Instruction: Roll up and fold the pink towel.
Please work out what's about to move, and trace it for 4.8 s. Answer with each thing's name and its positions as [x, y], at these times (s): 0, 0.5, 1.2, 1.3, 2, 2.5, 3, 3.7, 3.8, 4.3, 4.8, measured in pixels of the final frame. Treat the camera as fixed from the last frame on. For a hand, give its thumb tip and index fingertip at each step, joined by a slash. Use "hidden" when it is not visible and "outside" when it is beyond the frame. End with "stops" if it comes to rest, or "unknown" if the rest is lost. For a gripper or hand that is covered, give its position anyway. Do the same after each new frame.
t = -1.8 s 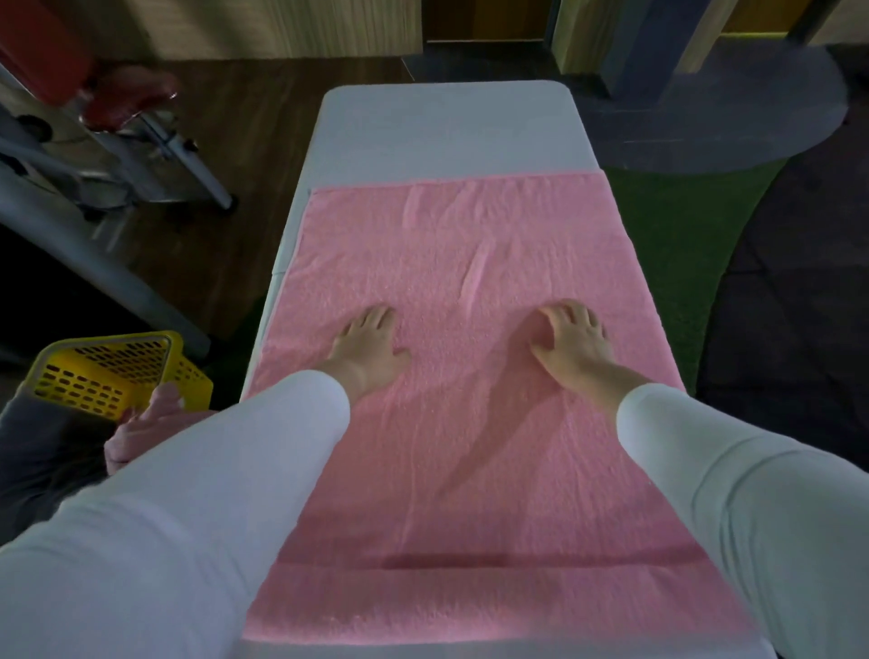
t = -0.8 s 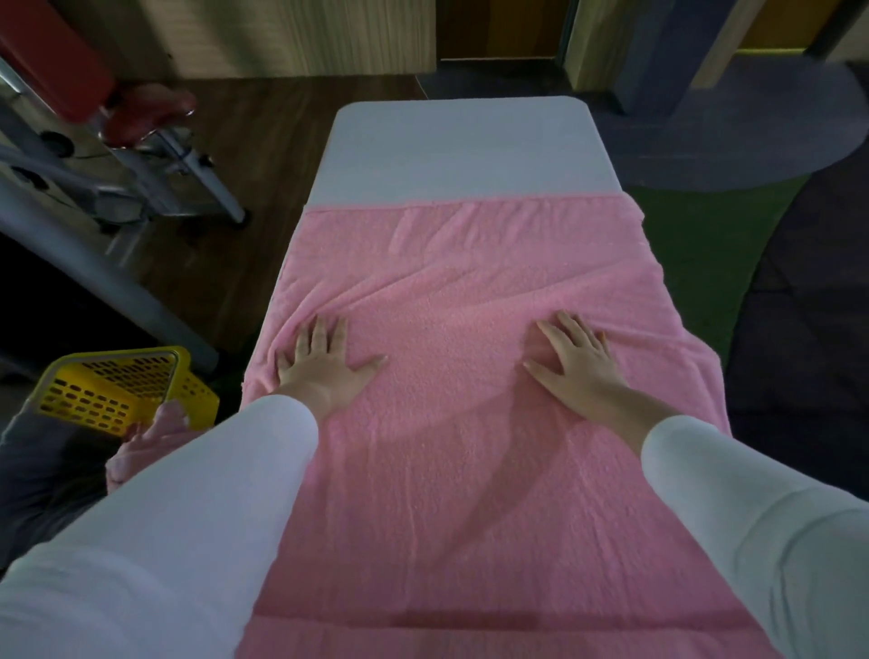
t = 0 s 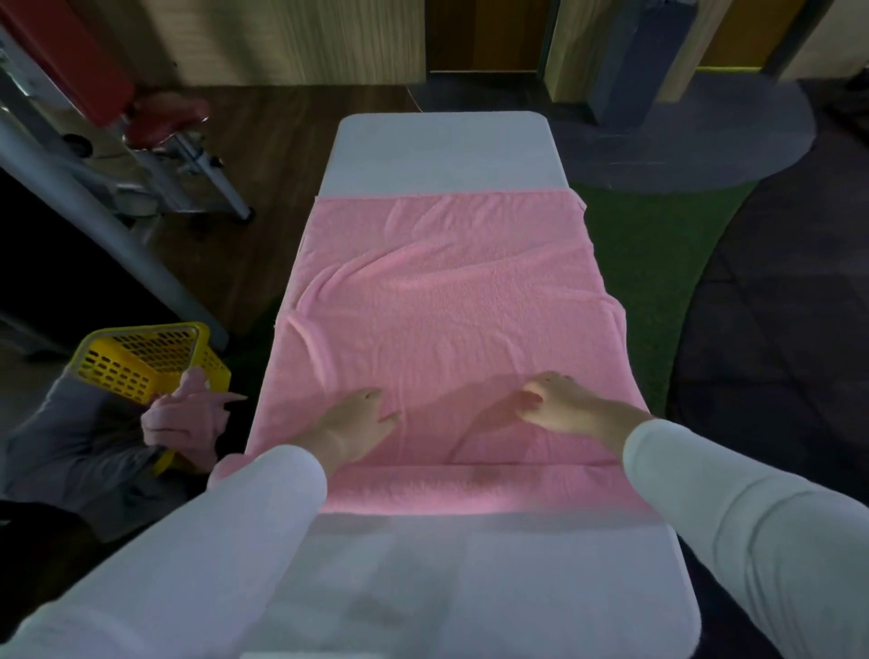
pink towel: [445, 353] [451, 371] [449, 369] [450, 370] [447, 376] [445, 371] [445, 375] [449, 371] [448, 384] [451, 391] [450, 382]
left hand: [403, 412]/[382, 387] [339, 513]/[357, 460] [357, 500]/[356, 449] [353, 489]/[358, 449] [349, 467]/[341, 452] [361, 471]/[355, 437] [363, 472]/[359, 423] [346, 440]/[351, 401] [348, 447]/[348, 421] [340, 452]/[343, 409] [347, 441]/[342, 386]
right hand: [515, 411]/[522, 407] [577, 499]/[562, 463] [576, 512]/[568, 465] [583, 498]/[567, 476] [576, 483]/[570, 480] [592, 470]/[581, 435] [571, 473]/[579, 427] [586, 456]/[583, 421] [586, 466]/[582, 447] [583, 470]/[576, 430] [576, 446]/[580, 395]

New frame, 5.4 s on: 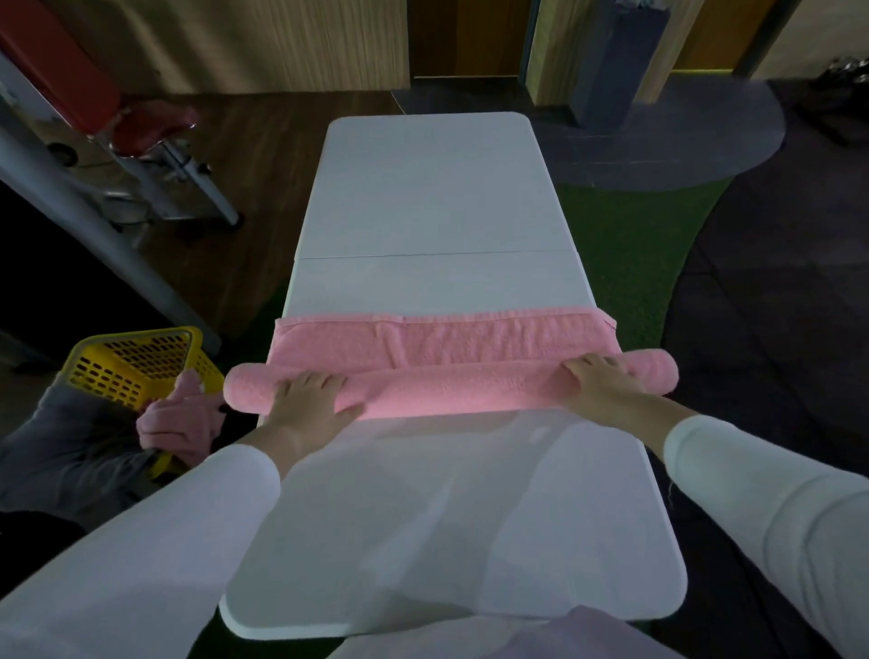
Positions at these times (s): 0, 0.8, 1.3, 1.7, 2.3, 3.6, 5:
pink towel: [448, 374] [450, 335] [451, 311] [449, 296] [449, 333] [447, 469] [396, 481]
left hand: [360, 402]/[344, 378] [344, 342]/[335, 318] [364, 324]/[361, 294] [351, 297]/[354, 284] [359, 327]/[365, 306] [373, 461]/[376, 413] [309, 500]/[338, 402]
right hand: [567, 397]/[564, 369] [568, 332]/[571, 314] [542, 315]/[537, 293] [534, 285]/[531, 277] [535, 321]/[527, 314] [500, 394]/[496, 365] [405, 464]/[353, 416]

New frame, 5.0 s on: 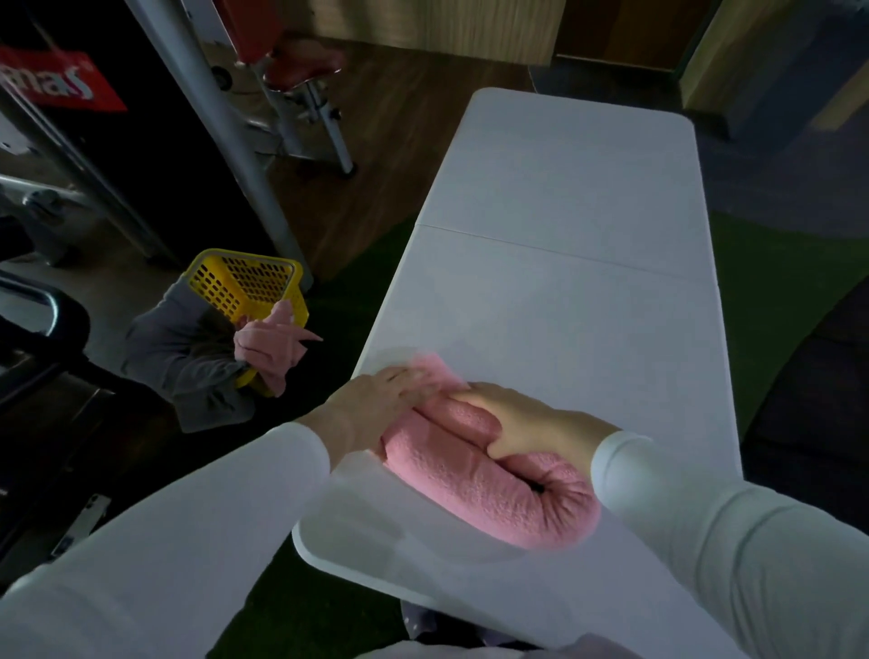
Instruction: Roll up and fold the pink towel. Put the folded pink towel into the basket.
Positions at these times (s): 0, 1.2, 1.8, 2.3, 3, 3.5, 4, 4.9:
pink towel: [475, 469] [499, 443] [258, 448] [7, 474] [53, 281] [114, 218] [172, 239] [256, 299]
left hand: [389, 458]/[436, 375] [437, 471]/[442, 390] [202, 498]/[183, 413] outside [2, 308]/[8, 258] [72, 231]/[80, 198] [137, 244]/[151, 219] [231, 298]/[237, 283]
right hand: [490, 455]/[448, 393] [567, 481]/[541, 394] [334, 466]/[299, 384] [103, 474]/[61, 402] [109, 298]/[98, 244] [148, 238]/[158, 190] [188, 254]/[211, 225] [268, 308]/[281, 292]

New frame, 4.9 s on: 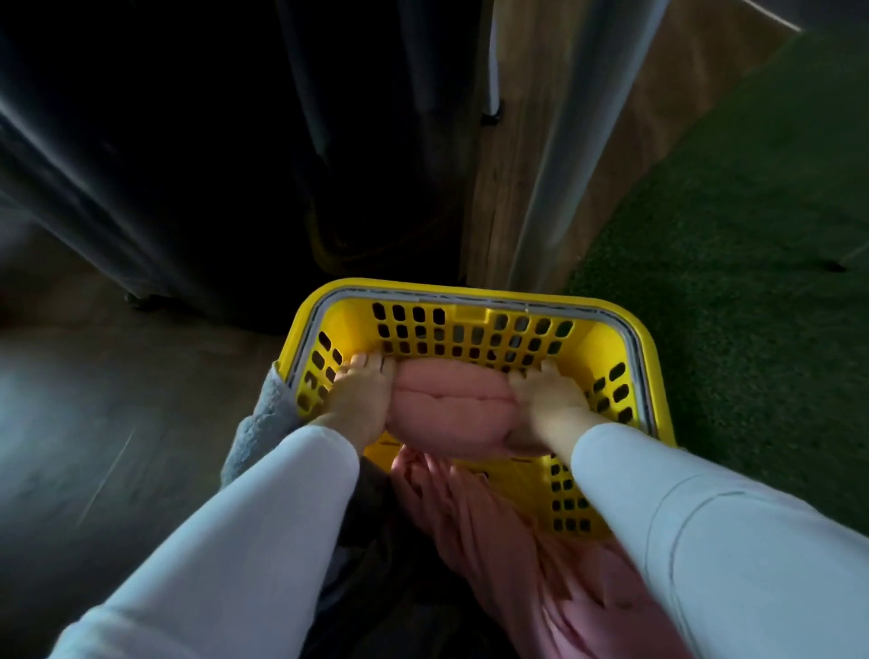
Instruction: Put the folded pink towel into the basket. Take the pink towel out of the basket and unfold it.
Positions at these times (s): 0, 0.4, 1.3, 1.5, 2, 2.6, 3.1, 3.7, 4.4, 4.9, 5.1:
pink towel: [452, 406] [453, 423] [486, 435] [502, 427] [502, 427] [502, 427] [502, 427] [502, 427] hidden hidden hidden
pink towel: [543, 577] [543, 577] [543, 577] [543, 577] outside hidden hidden hidden hidden hidden hidden
left hand: [380, 406]/[389, 363] [389, 409]/[391, 381] [428, 424]/[418, 392] [532, 499]/[516, 465] outside/[629, 586] unknown
right hand: [501, 436]/[511, 380] [512, 432]/[507, 402] [550, 459]/[539, 425] [644, 537]/[616, 477] outside unknown

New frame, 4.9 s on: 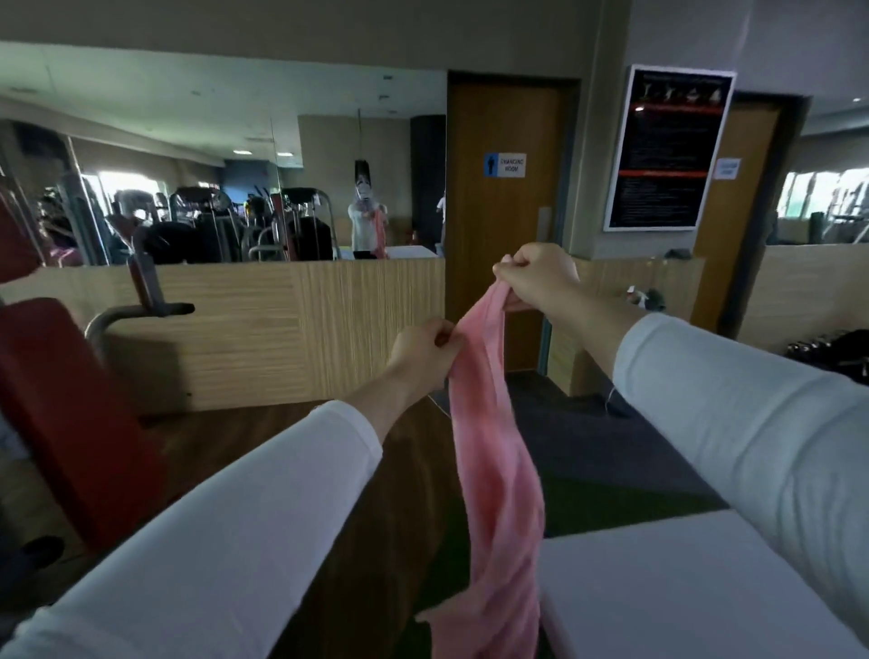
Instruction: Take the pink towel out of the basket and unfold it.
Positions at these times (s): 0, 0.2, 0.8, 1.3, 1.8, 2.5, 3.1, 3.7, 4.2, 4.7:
pink towel: [497, 496] [447, 441] [434, 362] [451, 338] [449, 307] [415, 293] [419, 286] [468, 288] [489, 285] [530, 285]
left hand: [461, 330]/[462, 340] [440, 286]/[443, 304] [444, 245]/[449, 255] [446, 243]/[445, 251] [425, 228]/[428, 240] [415, 222]/[409, 236] [391, 207]/[377, 218] [441, 196]/[432, 210] [465, 195]/[455, 208] [525, 185]/[515, 197]
right hand: [500, 261]/[502, 271] [483, 250]/[492, 246] [453, 256]/[447, 252] [458, 236]/[453, 241] [467, 202]/[465, 206] [462, 194]/[459, 201] [497, 202]/[504, 210] [570, 213]/[562, 220] [588, 213]/[579, 219] [662, 214]/[651, 217]

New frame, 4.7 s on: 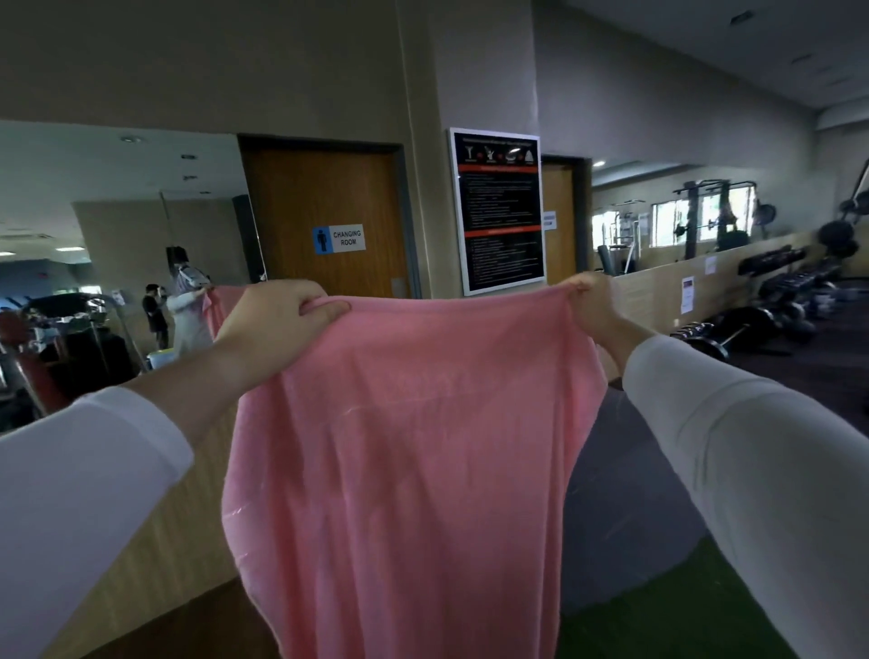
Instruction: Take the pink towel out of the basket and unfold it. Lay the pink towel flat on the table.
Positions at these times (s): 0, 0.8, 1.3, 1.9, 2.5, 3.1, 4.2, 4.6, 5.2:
pink towel: [407, 476] [656, 558] outside hidden hidden hidden hidden hidden hidden
left hand: [345, 298]/[330, 325] [695, 338]/[646, 374] unknown
right hand: [576, 299]/[564, 305] outside outside unknown

